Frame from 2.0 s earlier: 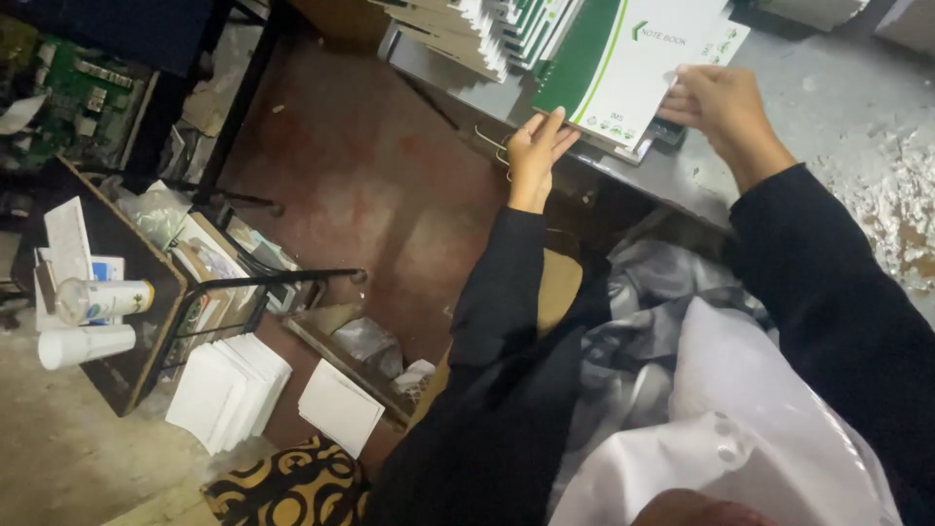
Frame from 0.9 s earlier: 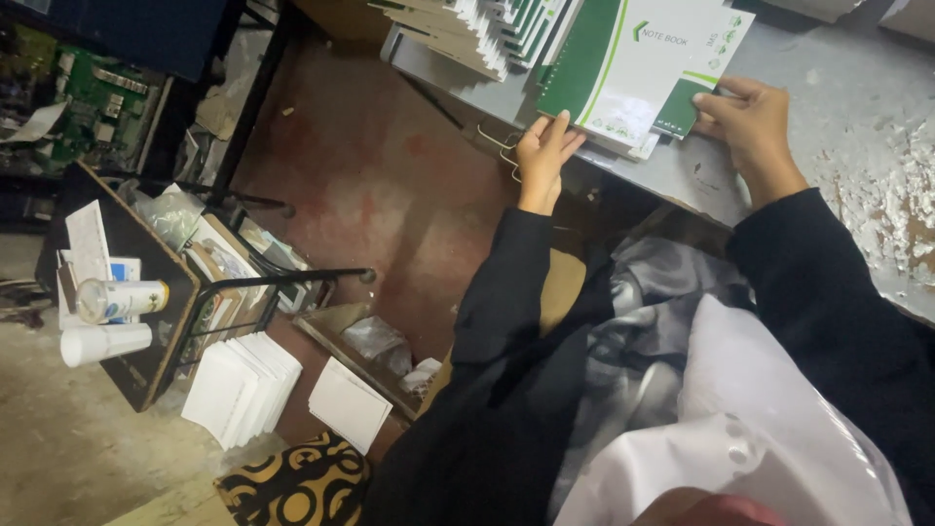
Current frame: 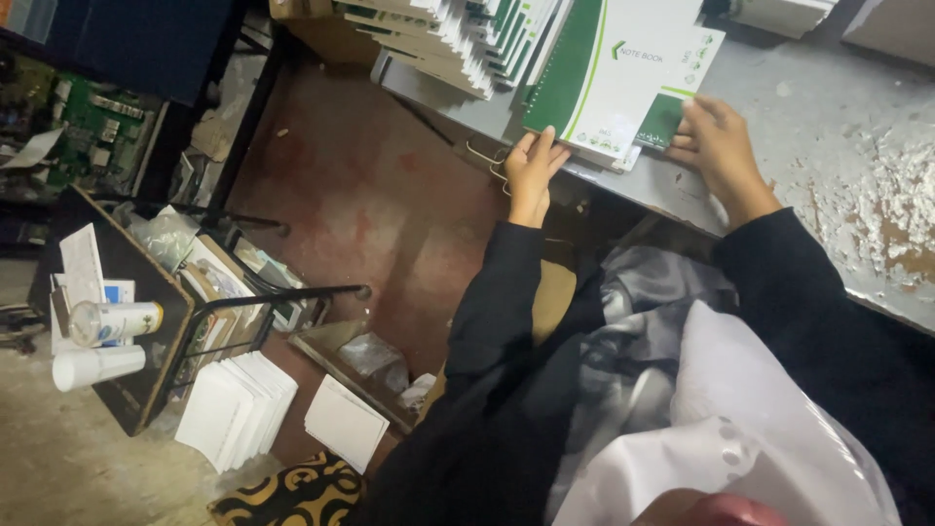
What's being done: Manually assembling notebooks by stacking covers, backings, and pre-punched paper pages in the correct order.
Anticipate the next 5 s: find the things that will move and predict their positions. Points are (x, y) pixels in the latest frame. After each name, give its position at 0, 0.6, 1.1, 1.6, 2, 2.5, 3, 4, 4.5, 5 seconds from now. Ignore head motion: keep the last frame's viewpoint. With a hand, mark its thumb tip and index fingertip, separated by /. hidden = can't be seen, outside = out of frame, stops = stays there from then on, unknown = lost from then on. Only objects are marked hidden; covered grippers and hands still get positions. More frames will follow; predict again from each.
green and white front cover: hidden hidden hidden hidden (833, 271) (746, 191) (774, 159) (816, 172) stops
left hand: (549, 130)/(538, 131) (550, 128)/(536, 129) (536, 127)/(545, 143) (560, 149)/(560, 121) (724, 263)/(717, 251) (695, 257)/(687, 232) (713, 229)/(709, 223) (847, 305)/(875, 273) (834, 305)/(861, 272) (797, 227)/(884, 288)
right hand: (688, 102)/(684, 99) (654, 137)/(673, 119) unknown

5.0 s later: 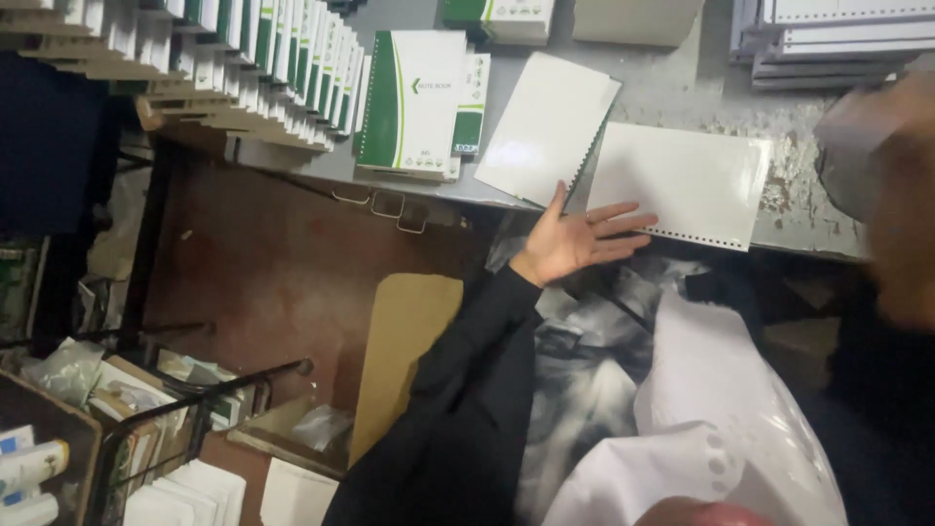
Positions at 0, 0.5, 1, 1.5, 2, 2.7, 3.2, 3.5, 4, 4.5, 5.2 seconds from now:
block of punched pages: (877, 146) (644, 218) (676, 204) (719, 190) (712, 170) stops
left hand: (562, 178)/(638, 205) (561, 236)/(566, 209) (563, 219)/(553, 189) (609, 190)/(616, 164) (607, 186)/(600, 162) (607, 200)/(601, 173) (613, 225)/(600, 178) (607, 228)/(598, 185) (610, 232)/(599, 187) (603, 229)/(599, 202) (601, 228)/(603, 212)
right hand: (823, 196)/(873, 211) (767, 262)/(762, 225) (725, 238)/(743, 222) (771, 227)/(763, 219) (764, 224)/(777, 198) (770, 217)/(775, 200) (736, 251)/(794, 207) (737, 249)/(794, 215) (735, 248)/(781, 218) (742, 246)/(759, 230) (738, 245)/(749, 232)

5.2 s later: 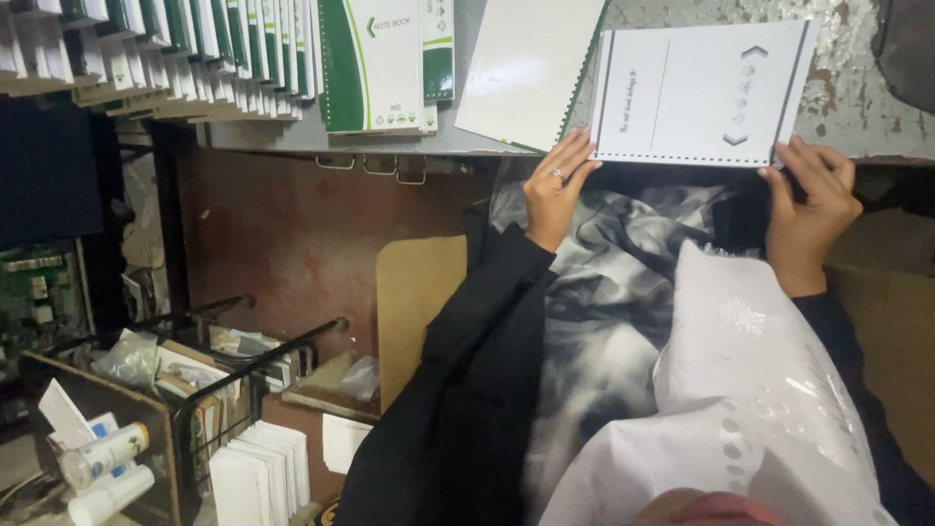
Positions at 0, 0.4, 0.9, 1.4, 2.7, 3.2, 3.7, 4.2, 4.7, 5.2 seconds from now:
green and white front cover: (529, 67) (529, 67) (529, 67) (529, 67) (497, 66) (634, 91) (672, 134) (710, 81) (704, 89) (703, 91)
block of punched pages: (700, 95) (700, 97) (703, 97) (698, 99) (686, 154) (686, 154) (686, 154) hidden hidden hidden
left hand: (596, 164)/(596, 146) (596, 165)/(596, 147) (597, 165)/(597, 149) (598, 165)/(594, 147) (452, 165)/(447, 154) (619, 214)/(599, 174) (551, 174)/(530, 142) (596, 126)/(583, 98) (597, 134)/(585, 106) (598, 137)/(587, 110)
right hand: (764, 161)/(777, 145) (762, 161)/(775, 147) (762, 160)/(774, 148) (763, 162)/(778, 145) (775, 187)/(761, 160) (668, 200)/(679, 170) (762, 163)/(788, 126) (767, 101)/(826, 60) (747, 105)/(816, 60) (749, 108)/(811, 65)

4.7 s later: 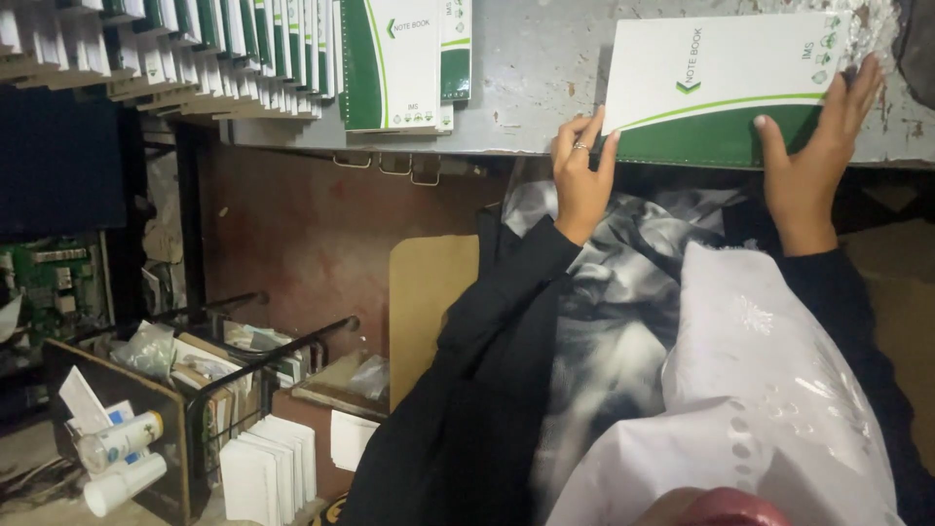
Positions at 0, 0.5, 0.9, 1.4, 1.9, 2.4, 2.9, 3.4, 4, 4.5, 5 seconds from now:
green and white front cover: (722, 94) (720, 95) (716, 94) (709, 112) (710, 130) (711, 133) (704, 100) (434, 52) (388, 38) (385, 37) (377, 39)
block of punched pages: hidden hidden hidden hidden hidden (667, 140) (640, 119) hidden hidden hidden hidden
left hand: (613, 137)/(602, 108) (614, 140)/(604, 113) (599, 156)/(573, 119) (592, 180)/(570, 145) (608, 163)/(619, 162) (589, 166)/(573, 131) (578, 126)/(573, 92) (360, 86)/(333, 60) (332, 79)/(315, 58) (333, 79)/(314, 61) (330, 82)/(308, 68)
right hand: (765, 110)/(835, 66) (766, 113)/(830, 71) (830, 143)/(900, 113) (827, 177)/(884, 155) (791, 177)/(838, 165) (772, 178)/(782, 178) (767, 127)/(781, 108) (479, 85)/(492, 81) (425, 69)/(432, 64) (428, 69)/(437, 61) outside

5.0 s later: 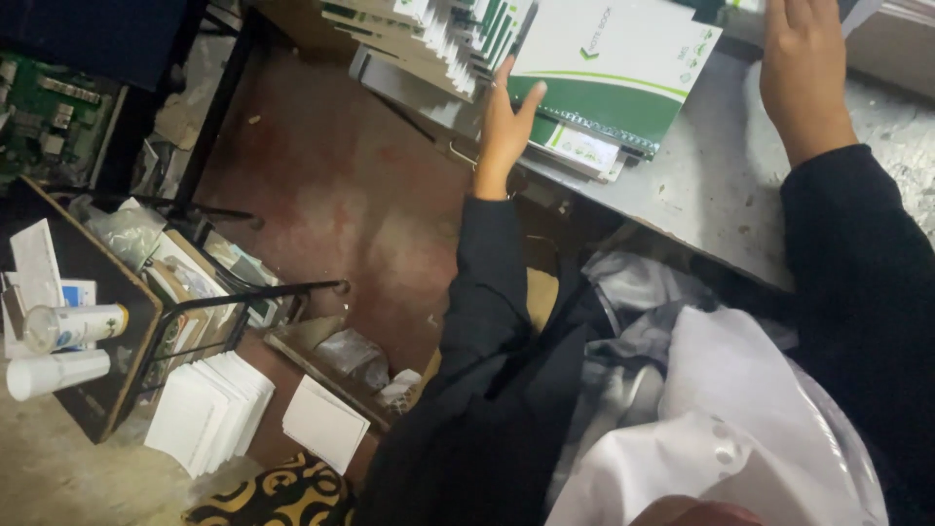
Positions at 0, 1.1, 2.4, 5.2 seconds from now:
green and white front cover: hidden (813, 226) (775, 211) (757, 188)
white punched back cover: hidden hidden outside (910, 341)
left hand: (538, 86)/(513, 58) (721, 244)/(705, 225) (706, 268)/(687, 249) (854, 356)/(896, 324)
right hand: (801, 11)/outside outside outside unknown

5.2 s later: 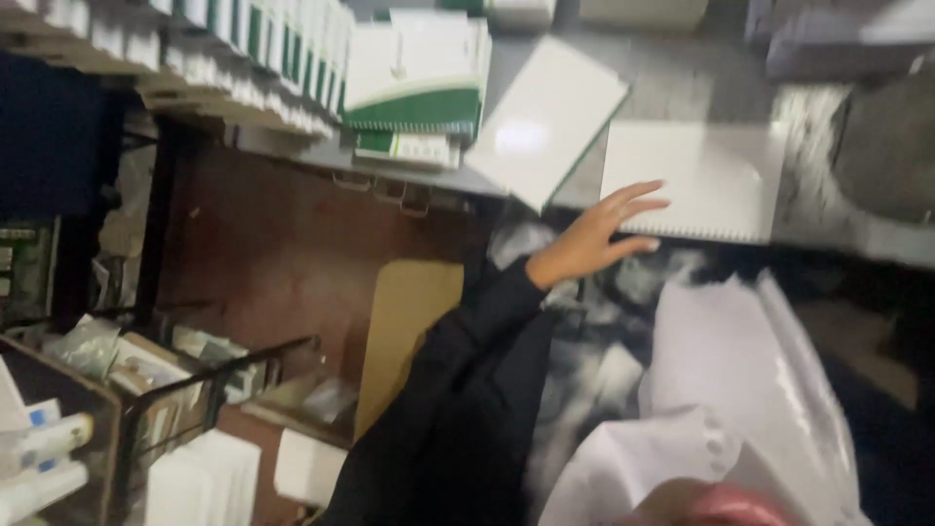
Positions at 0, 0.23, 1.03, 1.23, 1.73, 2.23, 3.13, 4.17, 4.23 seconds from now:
block of punched pages: hidden (859, 25) (662, 204) (716, 175) (718, 198) (722, 191) (721, 189) (695, 185) (696, 182)
left hand: (653, 242)/(668, 205) (594, 193)/(650, 208) (577, 190)/(584, 156) (611, 182)/(632, 154) (628, 190)/(642, 167) (626, 188)/(643, 163) (621, 193)/(620, 161) (623, 197)/(606, 170) (625, 198)/(606, 173)

